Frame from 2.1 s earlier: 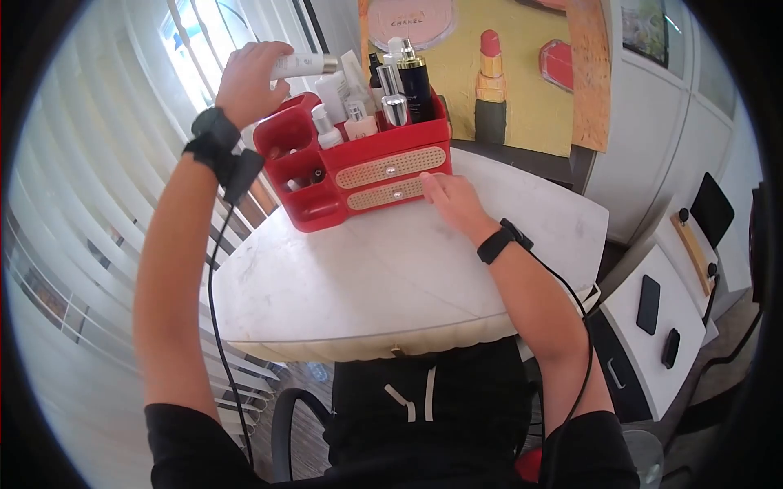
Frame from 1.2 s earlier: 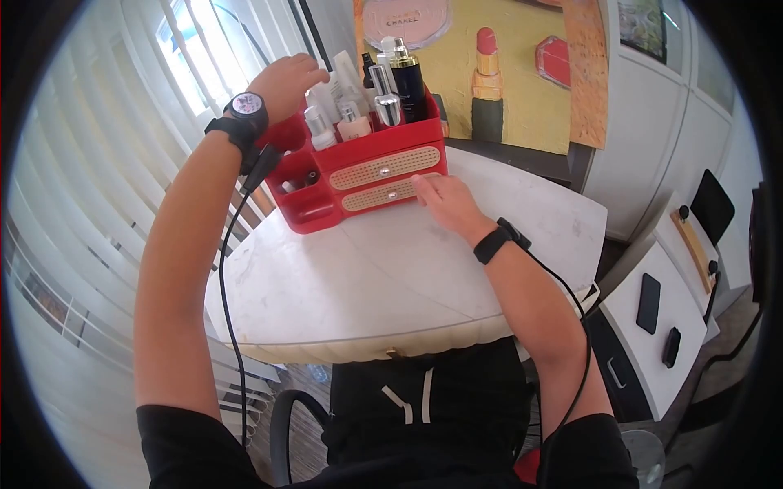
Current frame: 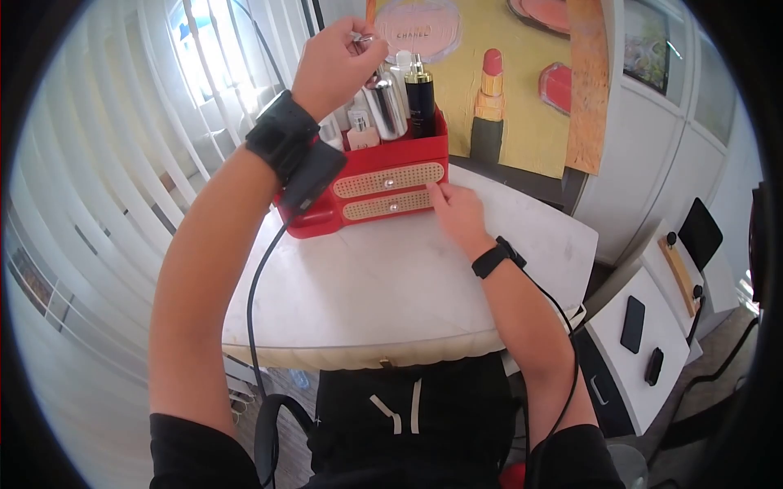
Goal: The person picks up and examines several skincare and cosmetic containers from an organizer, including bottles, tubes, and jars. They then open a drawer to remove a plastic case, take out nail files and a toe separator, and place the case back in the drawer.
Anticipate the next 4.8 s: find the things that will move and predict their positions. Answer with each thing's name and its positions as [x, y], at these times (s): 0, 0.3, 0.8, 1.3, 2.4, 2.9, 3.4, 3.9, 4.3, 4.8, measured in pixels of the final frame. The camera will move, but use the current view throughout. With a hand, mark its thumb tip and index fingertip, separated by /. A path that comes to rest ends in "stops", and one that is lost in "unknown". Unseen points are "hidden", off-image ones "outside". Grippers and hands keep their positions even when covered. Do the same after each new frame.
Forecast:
shiny silver bottle: [382, 98] [392, 206] [405, 236] [404, 229] [402, 223] stops
left hand: [385, 47]/[377, 43] [399, 168]/[392, 159] [410, 221]/[398, 192] [407, 255]/[403, 233] [400, 245]/[394, 225] stops
right hand: [430, 185]/[438, 203] [435, 180]/[442, 197] [435, 181]/[441, 197] [406, 207]/[416, 208] [418, 190]/[421, 195] [416, 193]/[419, 188] [417, 200]/[418, 195] [416, 196]/[418, 192] [417, 195]/[419, 185] [424, 190]/[423, 176]

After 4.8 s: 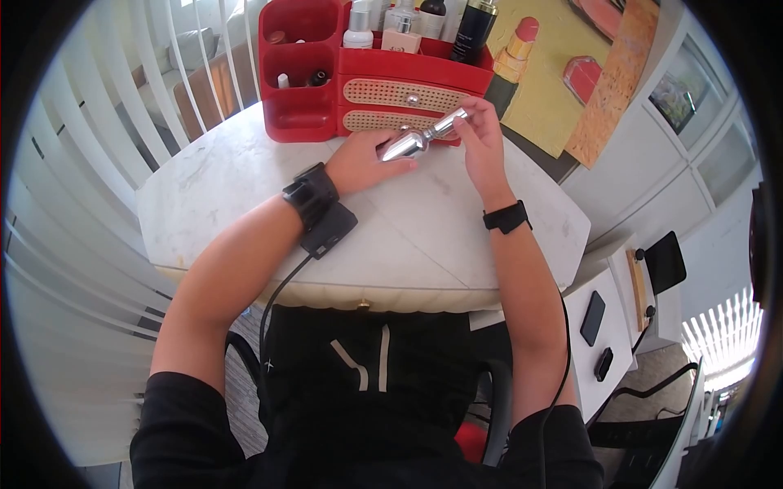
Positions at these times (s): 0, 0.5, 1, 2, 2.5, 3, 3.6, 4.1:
shiny silver bottle: [411, 143] [408, 150] [413, 154] [412, 152] [412, 152] [412, 149] [473, 2] [455, 16]
right hand: [454, 119]/[458, 103] [440, 125]/[449, 140] [449, 118]/[453, 146] [444, 120]/[449, 146] [446, 121]/[451, 147] [449, 118]/[453, 144] [475, 108]/[465, 139] [468, 111]/[463, 141]

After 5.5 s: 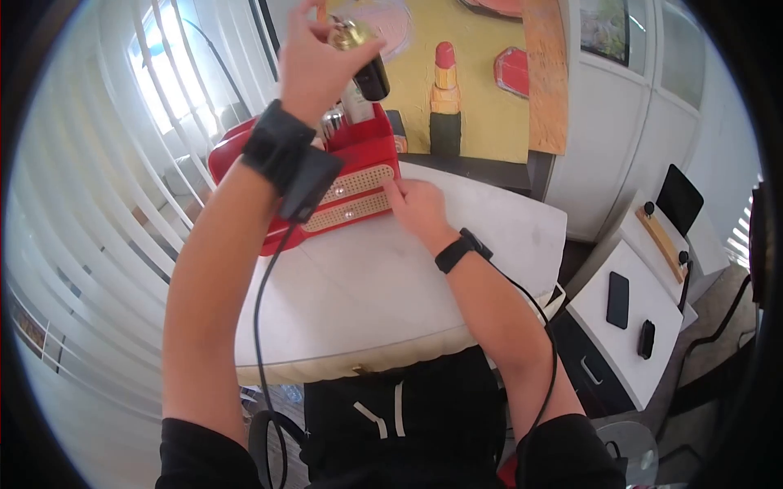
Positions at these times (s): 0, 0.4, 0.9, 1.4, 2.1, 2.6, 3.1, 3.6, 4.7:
dark navy bottle with gold top: [363, 64] [361, 225] stops
left hand: [380, 51]/[328, 3] [374, 219]/[338, 155] [371, 243]/[356, 207] [367, 245]/[349, 216] [363, 248]/[350, 220] stops
right hand: [385, 181]/[397, 200] [395, 172]/[396, 185] [361, 203]/[370, 193] [373, 191]/[389, 206] [375, 195]/[382, 200] [375, 194]/[376, 185] [376, 194]/[373, 188] [375, 197]/[375, 187] [370, 196]/[377, 197]

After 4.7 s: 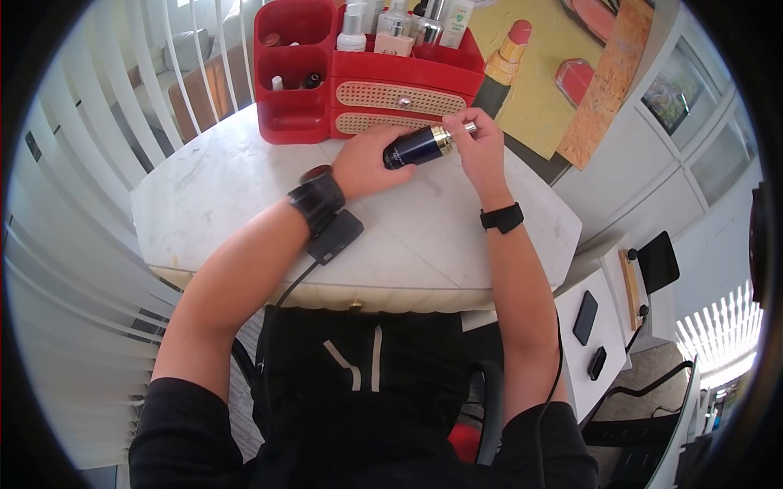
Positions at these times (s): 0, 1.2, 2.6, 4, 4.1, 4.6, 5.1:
dark navy bottle with gold top: [418, 147] [412, 136] [420, 150] [416, 147] [416, 147] [415, 143] [465, 11]
left hand: [408, 169]/[410, 133] [406, 160]/[405, 119] [410, 171]/[415, 131] [412, 170]/[419, 121] [413, 171]/[419, 122] [422, 165]/[418, 113] [492, 23]/outside
right hand: [446, 119]/[450, 124] [452, 116]/[460, 97] [447, 120]/[446, 133] [439, 123]/[436, 142] [438, 124]/[435, 141] [457, 119]/[455, 138] [476, 115]/[478, 139]

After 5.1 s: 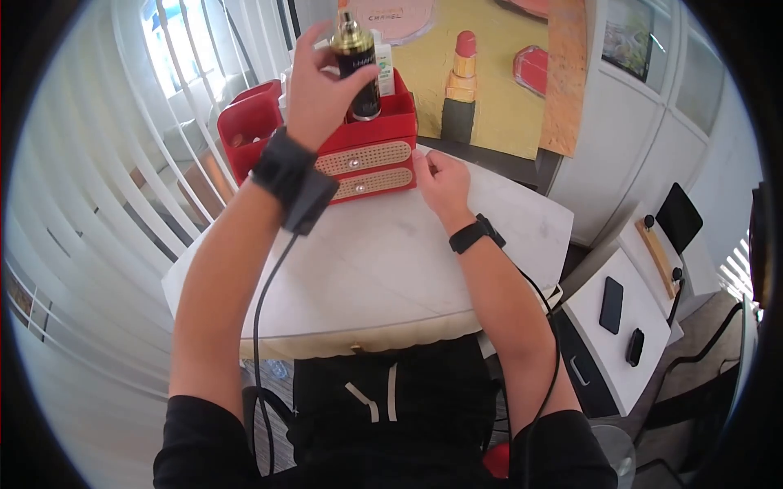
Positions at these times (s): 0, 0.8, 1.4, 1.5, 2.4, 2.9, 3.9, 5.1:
dark navy bottle with gold top: [358, 71] [391, 77] [388, 83] stops
white flat bottle with screw cap: [306, 85] [306, 85] [302, 75] [301, 73] [274, 31] [355, 217] [381, 214] [364, 203]
left hand: [378, 74]/[332, 27] [399, 70]/[373, 33] [319, 26]/[311, 15] [304, 36]/[296, 25] outside [346, 184]/[331, 148] [374, 248]/[368, 200] [361, 232]/[346, 195]
right hand: [414, 154]/[426, 175] [410, 158]/[422, 176] [401, 170]/[402, 180] [394, 183]/[390, 184] [388, 194]/[385, 190] [391, 188]/[388, 184] [368, 183]/[369, 183] [375, 176]/[385, 186]

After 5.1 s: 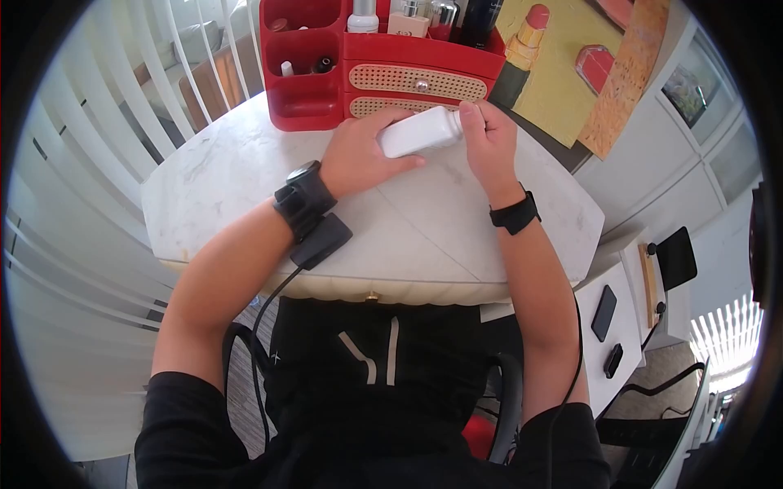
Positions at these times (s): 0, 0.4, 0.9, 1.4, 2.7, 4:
left hand: [417, 164]/[408, 116] [418, 166]/[412, 122] [406, 163]/[414, 127] [414, 179]/[415, 118] stops
right hand: [457, 105]/[460, 120] [457, 106]/[462, 124] [453, 107]/[457, 128] [458, 106]/[466, 125] [460, 106]/[471, 90] [469, 108]/[476, 87]

